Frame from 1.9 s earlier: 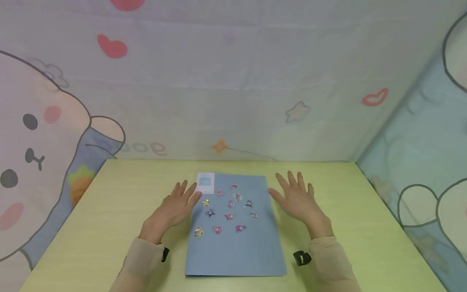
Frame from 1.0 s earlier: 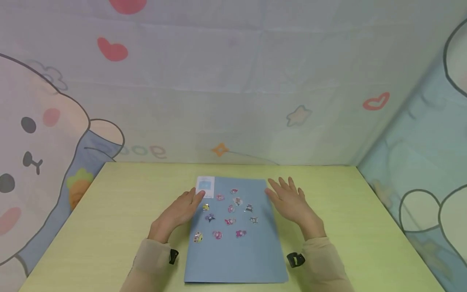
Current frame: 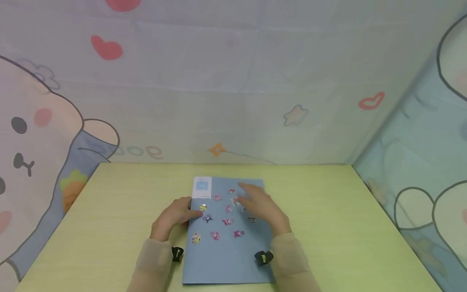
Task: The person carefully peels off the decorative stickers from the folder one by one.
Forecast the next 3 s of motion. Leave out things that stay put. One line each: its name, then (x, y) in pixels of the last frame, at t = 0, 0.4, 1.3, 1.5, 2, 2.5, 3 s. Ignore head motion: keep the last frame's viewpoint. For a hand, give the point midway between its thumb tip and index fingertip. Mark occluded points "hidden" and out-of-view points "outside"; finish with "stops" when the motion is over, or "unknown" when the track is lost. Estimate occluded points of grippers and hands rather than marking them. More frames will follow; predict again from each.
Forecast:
light pink cartoon sticker: (228, 209) (228, 209) (227, 210) (227, 210) (228, 210) (234, 204) (252, 201)
right hand: (244, 187) (234, 196) (233, 201) (234, 202) (236, 204) (241, 198) (260, 196)

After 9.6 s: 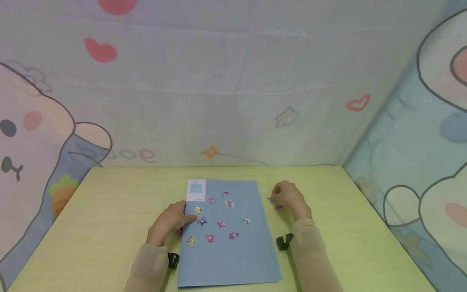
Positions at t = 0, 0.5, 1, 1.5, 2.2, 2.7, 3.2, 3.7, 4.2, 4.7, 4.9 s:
right hand: (276, 193) (277, 195) (278, 191) (269, 188) (253, 197) (240, 204) (231, 215) (228, 216) (226, 218) (233, 213) (238, 207)

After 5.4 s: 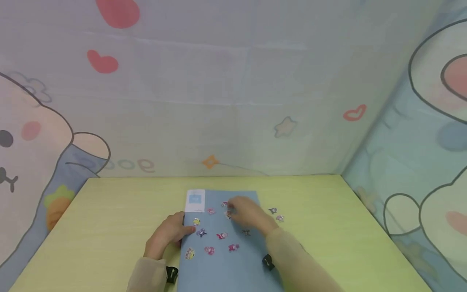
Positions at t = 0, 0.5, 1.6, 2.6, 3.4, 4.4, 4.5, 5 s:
white and purple cartoon sticker: (228, 215) (227, 212) (255, 195) (285, 201) (287, 202) hidden hidden (287, 202)
right hand: (235, 207) (233, 206) (259, 192) (288, 193) (289, 195) (263, 187) (256, 188) (227, 199)

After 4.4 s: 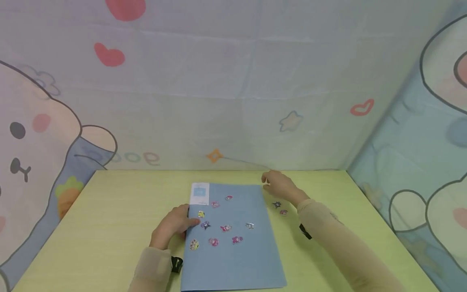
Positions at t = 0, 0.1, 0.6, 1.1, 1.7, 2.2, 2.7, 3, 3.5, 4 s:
small pink and white sticker: (229, 197) (229, 197) (228, 198) (227, 198) (227, 197) (228, 198) (227, 197) (228, 197) (228, 195) (243, 188)
right hand: (267, 182) (260, 183) (232, 193) (232, 196) (232, 195) (233, 195) (233, 193) (234, 194) (233, 192) (243, 187)

